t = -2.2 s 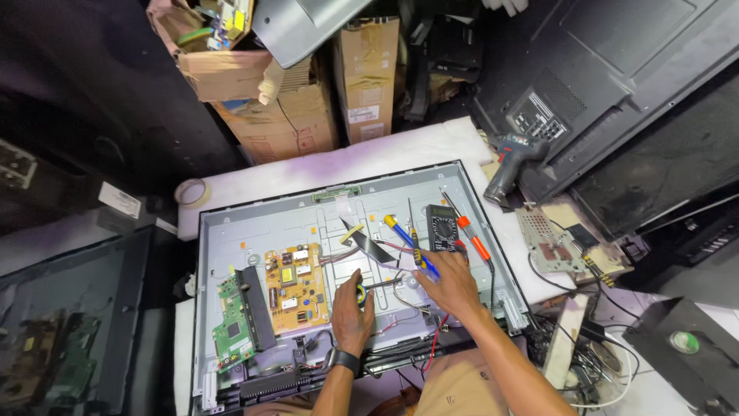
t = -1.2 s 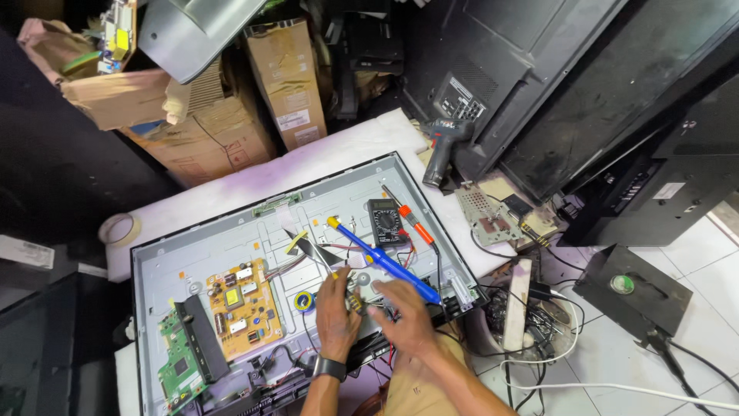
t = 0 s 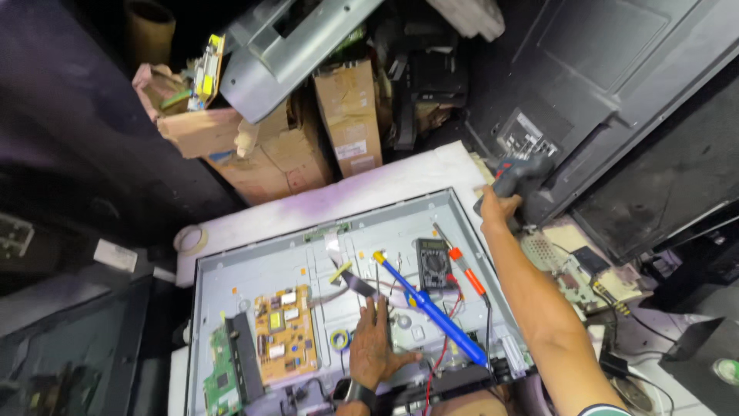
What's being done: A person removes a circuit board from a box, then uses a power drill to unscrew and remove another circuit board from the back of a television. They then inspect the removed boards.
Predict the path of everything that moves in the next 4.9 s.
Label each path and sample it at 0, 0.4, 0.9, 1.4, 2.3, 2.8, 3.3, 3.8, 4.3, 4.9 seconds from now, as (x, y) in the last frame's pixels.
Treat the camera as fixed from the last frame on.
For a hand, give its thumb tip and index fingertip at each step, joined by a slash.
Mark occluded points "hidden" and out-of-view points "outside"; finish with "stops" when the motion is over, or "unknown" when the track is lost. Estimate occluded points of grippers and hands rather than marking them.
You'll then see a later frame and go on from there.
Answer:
cordless power drill: (510, 179) (496, 216) (407, 344) (418, 359) (428, 370) (466, 367) (368, 331) (330, 347) (303, 356) (282, 352)
green circuit board with black bracket: (232, 367) (232, 367) (232, 367) (228, 350) (318, 286) (367, 295) (320, 289) stops
left hand: (424, 365)/(381, 302) (421, 363)/(377, 301) (350, 371)/(337, 348) (241, 374)/(226, 370) (322, 310)/(326, 299) (366, 303)/(369, 288) (300, 354)/(294, 342) (277, 386)/(269, 367) (305, 385)/(312, 368) (304, 388)/(312, 367)
right hand: (482, 192)/(505, 202) (452, 259)/(487, 255) (389, 366)/(389, 365) (399, 383)/(401, 383) (406, 385)/(409, 385) (442, 381)/(459, 384) (366, 366)/(369, 354) (339, 392)/(349, 359) (311, 408)/(336, 361) (291, 405)/(321, 355)

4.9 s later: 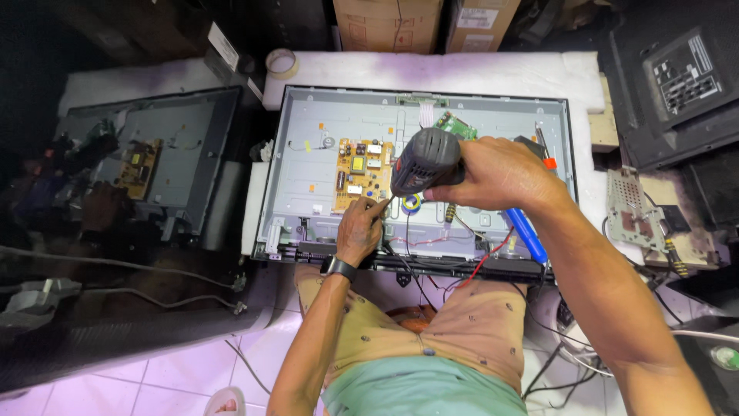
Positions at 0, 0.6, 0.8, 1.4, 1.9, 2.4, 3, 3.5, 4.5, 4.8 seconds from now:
cordless power drill: (425, 162) (424, 158) (424, 157) (406, 155) (408, 161) (409, 166) (388, 90) (409, 95) (390, 100) (380, 95)
left hand: (378, 225)/(390, 211) (378, 226)/(390, 214) (379, 225)/(389, 214) (383, 222)/(385, 215) (386, 221)/(384, 217) (388, 218)/(383, 218) (326, 172)/(328, 168) (343, 154)/(340, 158) (322, 154)/(319, 155) (311, 154)/(310, 154)
right hand: (426, 206)/(451, 182) (427, 199)/(446, 174) (425, 199)/(442, 175) (413, 195)/(429, 175) (416, 202)/(432, 176) (419, 209)/(436, 182) (383, 138)/(406, 116) (397, 135)/(421, 117) (383, 136)/(408, 123) (376, 130)/(398, 118)

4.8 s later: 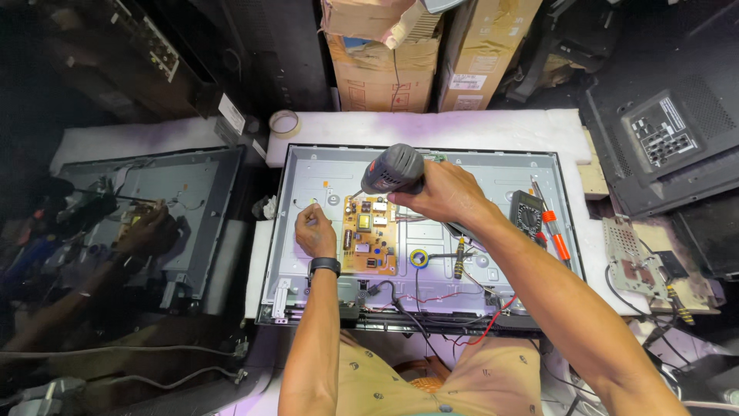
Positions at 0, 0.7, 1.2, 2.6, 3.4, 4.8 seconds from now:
cordless power drill: (394, 170) (363, 136) (351, 134) (358, 139) (366, 156) (443, 162)
left hand: (317, 214)/(316, 214) (348, 208)/(352, 200) (345, 209)/(351, 204) (347, 209)/(351, 203) (338, 218)/(340, 213) (387, 224)/(397, 206)
right hand: (392, 204)/(410, 188) (361, 176)/(376, 156) (352, 174)/(366, 156) (356, 182)/(376, 163) (359, 197)/(378, 178) (438, 201)/(456, 185)

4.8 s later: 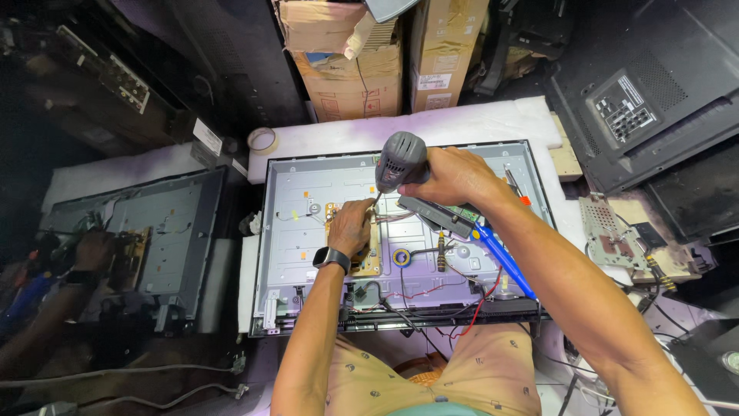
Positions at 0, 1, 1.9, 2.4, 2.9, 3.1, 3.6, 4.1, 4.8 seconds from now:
cordless power drill: (401, 161) (389, 146) (366, 139) (358, 149) (388, 172) (450, 181) (645, 233) (645, 244) (595, 191)
left hand: (367, 227)/(375, 209) (375, 227)/(373, 215) (380, 226)/(373, 208) (374, 219)/(372, 212) (374, 216)/(365, 211) (371, 216)/(364, 217) (509, 228)/(502, 227) (495, 235)/(490, 227) (496, 231)/(487, 233)
right hand: (399, 198)/(418, 181) (385, 186)/(400, 171) (378, 172)/(391, 167) (370, 188)/(385, 170) (404, 205)/(400, 175) (447, 213)/(451, 186) (611, 227)/(610, 239) (623, 240)/(616, 248) (602, 186)/(586, 186)

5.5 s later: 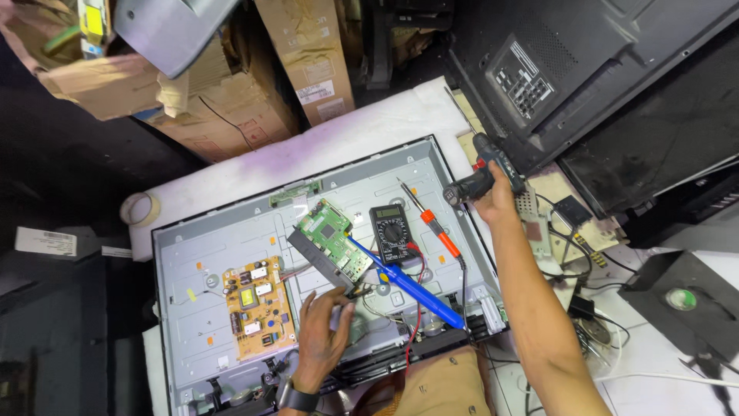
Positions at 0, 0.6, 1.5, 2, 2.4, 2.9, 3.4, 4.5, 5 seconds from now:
cordless power drill: (487, 171) (492, 170) (492, 170) (505, 172) (496, 172) (499, 169) (499, 164) (487, 164) (486, 162)
perforated metal plate: (531, 222) (525, 212) (516, 219) (521, 223) (518, 223) (519, 215) (532, 215) (558, 220) (559, 221)
left hand: (354, 316)/(353, 314) (346, 333)/(345, 333) (449, 221)/(447, 219) (481, 187)/(472, 187) (482, 201)/(466, 190) (492, 204)/(466, 191) (491, 196)/(462, 187) (481, 196)/(458, 186) (481, 195)/(459, 186)
right hand: (492, 168)/(484, 173) (498, 222)/(513, 213) (495, 224)/(527, 205) (496, 226)/(537, 196) (498, 225)/(536, 196) (500, 221)/(532, 198) (508, 227)/(540, 201) (533, 231)/(567, 210) (532, 230)/(568, 212)

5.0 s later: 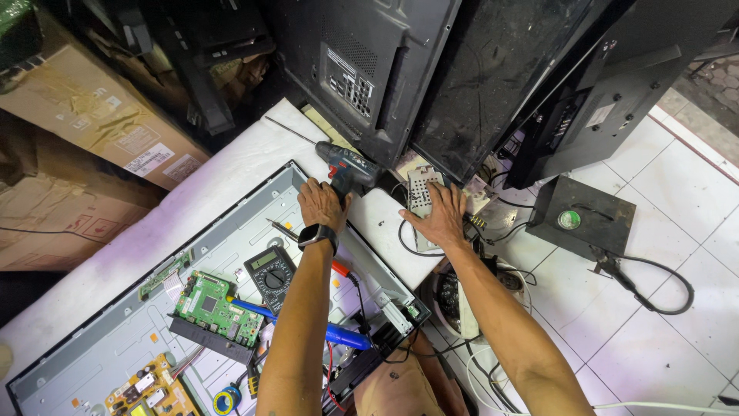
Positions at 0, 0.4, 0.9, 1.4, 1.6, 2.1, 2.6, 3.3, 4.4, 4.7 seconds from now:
orange soldering iron: (333, 263) (333, 263) (333, 263) (333, 263) (333, 263) (333, 263) (333, 263) (344, 248) (450, 230) (442, 246)
left hand: (351, 204)/(327, 202) (352, 206)/(326, 201) (351, 210)/(325, 203) (348, 217)/(323, 204) (347, 219)/(326, 203) (346, 225)/(324, 210) (317, 352)/(327, 321) outside outside outside
right hand: (405, 220)/(431, 190) (410, 217)/(433, 187) (409, 216)/(435, 188) (384, 237)/(378, 224) (377, 231)/(373, 229) (435, 210)/(432, 205) (396, 238)/(397, 228) (353, 277)/(353, 262) (451, 254)/(464, 246) (433, 268)/(452, 256)

